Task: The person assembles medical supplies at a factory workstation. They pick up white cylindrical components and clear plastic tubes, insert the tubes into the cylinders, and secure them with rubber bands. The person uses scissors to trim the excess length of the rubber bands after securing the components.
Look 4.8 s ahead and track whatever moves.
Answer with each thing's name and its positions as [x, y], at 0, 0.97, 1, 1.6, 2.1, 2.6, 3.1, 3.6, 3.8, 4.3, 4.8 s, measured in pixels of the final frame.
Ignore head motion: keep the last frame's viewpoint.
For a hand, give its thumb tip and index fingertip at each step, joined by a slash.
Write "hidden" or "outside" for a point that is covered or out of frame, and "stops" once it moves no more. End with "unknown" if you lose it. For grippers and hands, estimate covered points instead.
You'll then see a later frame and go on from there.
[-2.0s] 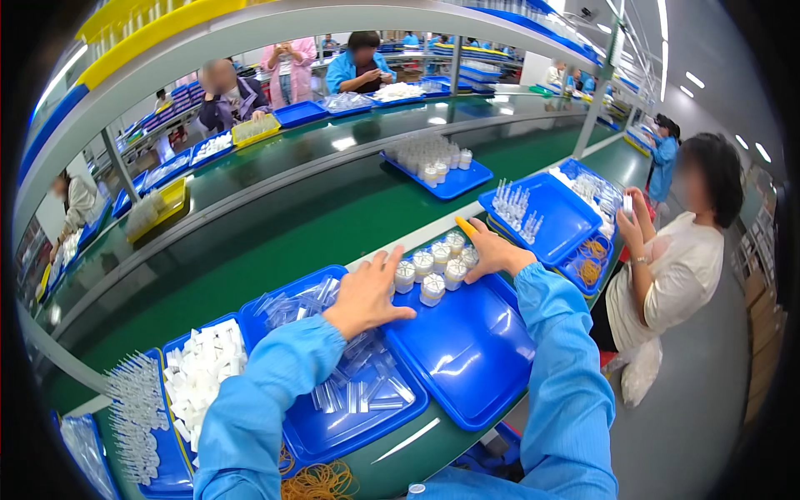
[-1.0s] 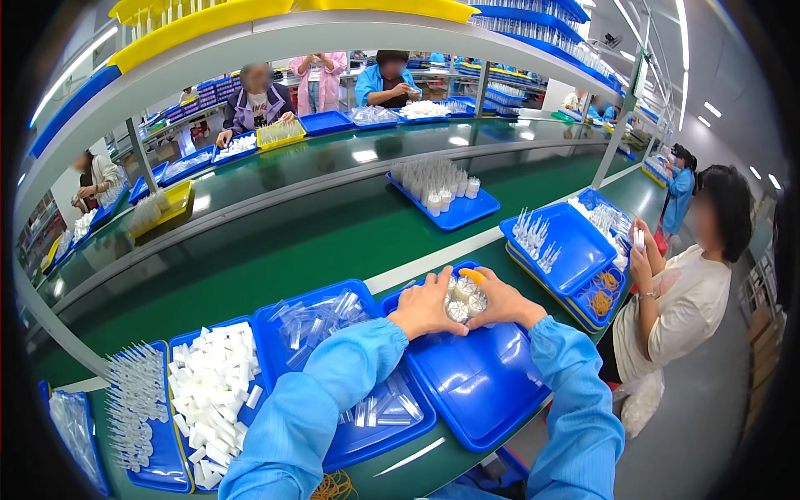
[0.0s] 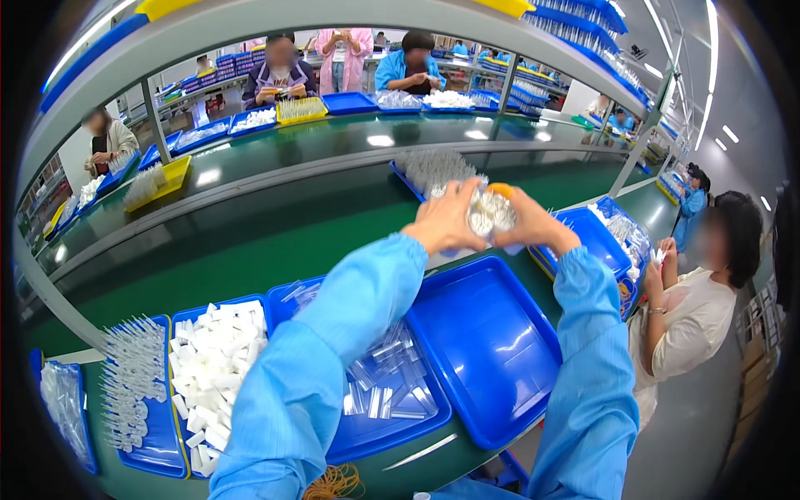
bunch of banded white assemblies: [489, 212] [451, 195] [451, 197] [435, 199] [361, 221] stops
left hand: [481, 249]/[476, 180] [447, 220]/[439, 175] [445, 221]/[438, 175] [420, 220]/[423, 186] [407, 146]/[389, 165] [389, 179]/[379, 165] [376, 192]/[376, 177] [388, 176]/[376, 163] [395, 172]/[383, 159] [402, 178]/[393, 163] [389, 170]/[374, 165]
right hand: [497, 242]/[492, 190] [461, 214]/[465, 180] [460, 214]/[465, 180] [461, 174]/[470, 174] [437, 182]/[445, 181] [407, 195]/[421, 181] [407, 197]/[408, 172] [401, 222]/[398, 209] [391, 228]/[381, 218] [387, 219]/[391, 209] [384, 224]/[392, 204]

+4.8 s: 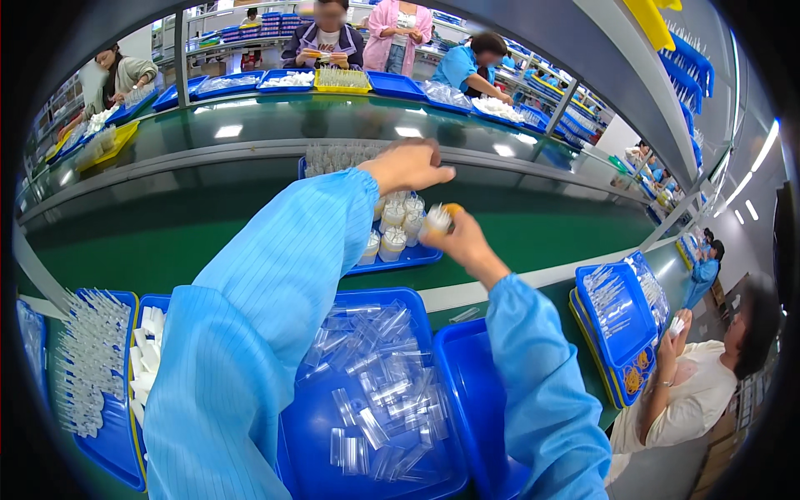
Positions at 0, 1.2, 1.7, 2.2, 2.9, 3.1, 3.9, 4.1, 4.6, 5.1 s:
banded white assembly: [436, 224] [347, 279] [346, 256] [134, 368] stops
gray pronged plastic holder: hidden hidden hidden hidden [105, 367] [108, 406] outside outside outside outside
white cylindrical piece: hidden hidden hidden hidden hidden [236, 386] outside outside outside [161, 488]
left hand: [449, 175]/[430, 163] [68, 378]/[59, 347] [153, 489]/[146, 475] [132, 451]/[125, 434] [119, 385]/[111, 372] [107, 416]/[103, 400] outside outside outside outside/[154, 496]
right hand: [423, 236]/[437, 214] [402, 276]/[432, 233] [373, 252]/[400, 228] [338, 249]/[349, 230] [257, 387]/[255, 361] [242, 392]/[245, 374] outside outside outside outside

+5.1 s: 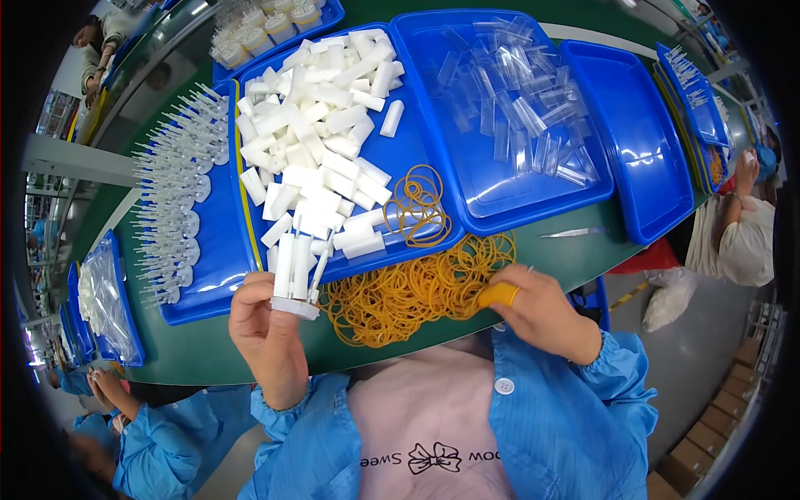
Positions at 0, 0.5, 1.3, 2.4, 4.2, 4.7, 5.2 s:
gray pronged plastic holder: [298, 290] [272, 283] [283, 298] [284, 294] [272, 291] [271, 294] [282, 291]
white cylindrical piece: [291, 266] [264, 259] [280, 272] [284, 270] [269, 268] [268, 271] [282, 266]
small bunch of orange rubber bands: [419, 206] [419, 206] [421, 219] [423, 216] [407, 224] [415, 195] [459, 252]
left hand: [280, 304]/[280, 291] [253, 300]/[247, 274] [279, 316]/[268, 298] [281, 314]/[266, 292] [267, 306]/[258, 285] [266, 309]/[258, 290] [277, 307]/[265, 287]
right hand: [497, 308]/[488, 301] [535, 266]/[539, 243] [422, 213]/[417, 206] [434, 201]/[433, 199] [406, 228]/[404, 223] [427, 232]/[427, 223] [428, 182]/[422, 171]

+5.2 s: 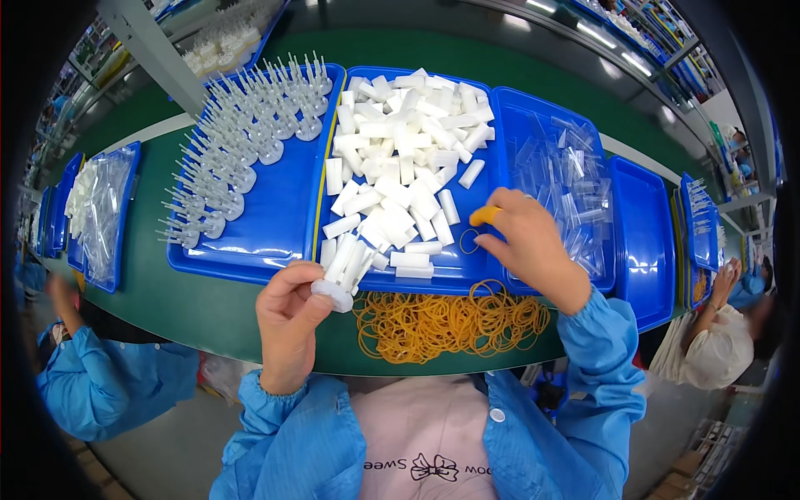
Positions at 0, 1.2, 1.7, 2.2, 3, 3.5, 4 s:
gray pronged plastic holder: [339, 284] [323, 287] [414, 334] [418, 330] [400, 308] [413, 318] [431, 323]
white cylindrical piece: [348, 261] [328, 265] [429, 325] [435, 321] [413, 299] [424, 309] [443, 316]
white cylindrical piece: hidden [446, 255] [459, 233] [448, 272] [408, 294] [419, 304] [437, 311]
left hand: [328, 296]/[321, 274] [324, 306]/[313, 284] [400, 351]/[409, 340] [401, 347]/[417, 339] [386, 322]/[389, 302] [400, 334]/[399, 321] [414, 339]/[416, 339]
right hand: [484, 236]/[483, 225] [447, 260]/[452, 248] [472, 227]/[443, 203] [467, 256]/[441, 239] [467, 254]/[467, 243] [467, 254]/[450, 230] [473, 226]/[450, 209]

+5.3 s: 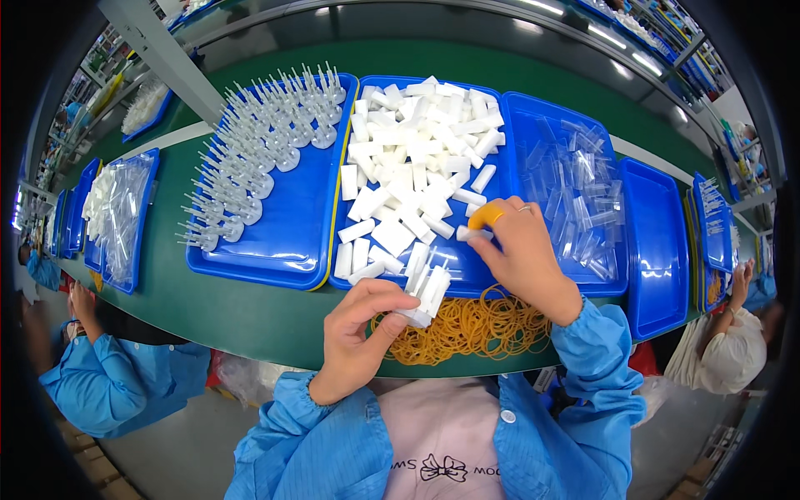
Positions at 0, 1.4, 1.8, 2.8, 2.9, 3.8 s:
gray pronged plastic holder: [419, 306] [437, 319] [424, 308] [443, 327] [444, 328] [446, 339]
white cylindrical piece: [472, 234] [447, 300] [433, 289] hidden hidden hidden
white cylindrical piece: [478, 211] [478, 211] [477, 227] [474, 280] [467, 300] [454, 327]
left hand: [407, 320]/[412, 303] [423, 331]/[430, 311] [410, 321]/[407, 305] [426, 354]/[442, 339] [428, 356]/[442, 343] [426, 321]/[461, 303]
right hand: [477, 241]/[477, 221] [457, 283]/[453, 276] [469, 245]/[467, 233] [479, 253]/[473, 252] [472, 277]/[470, 269] [498, 224]/[486, 210]

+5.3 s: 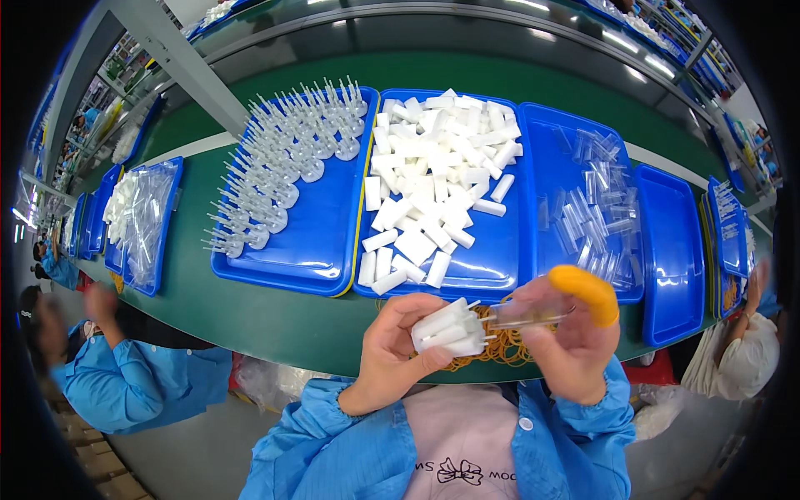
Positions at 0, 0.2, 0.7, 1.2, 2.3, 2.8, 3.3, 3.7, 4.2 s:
gray pronged plastic holder: [439, 335] [441, 342] [432, 339] [430, 341] [434, 343] [440, 352] [434, 340] [440, 333] [450, 325]
clear plastic tube: [522, 315] [499, 333] [490, 338] [495, 338] [488, 346] [483, 349] [474, 340] [494, 325] [517, 318]
left hand: [451, 355]/[437, 298] [453, 366]/[445, 311] [450, 360]/[446, 327] [446, 358]/[446, 326] [445, 357]/[447, 325] [446, 358]/[458, 332] [445, 352]/[450, 323] [451, 348]/[457, 316] [440, 340]/[432, 282]
right hand: [525, 332]/[544, 276] [492, 344]/[503, 305] [481, 358]/[508, 321] [492, 355]/[503, 321] [496, 362]/[508, 334] [505, 365]/[505, 348] [494, 356]/[488, 339] [503, 337]/[508, 301] [530, 317]/[535, 291]

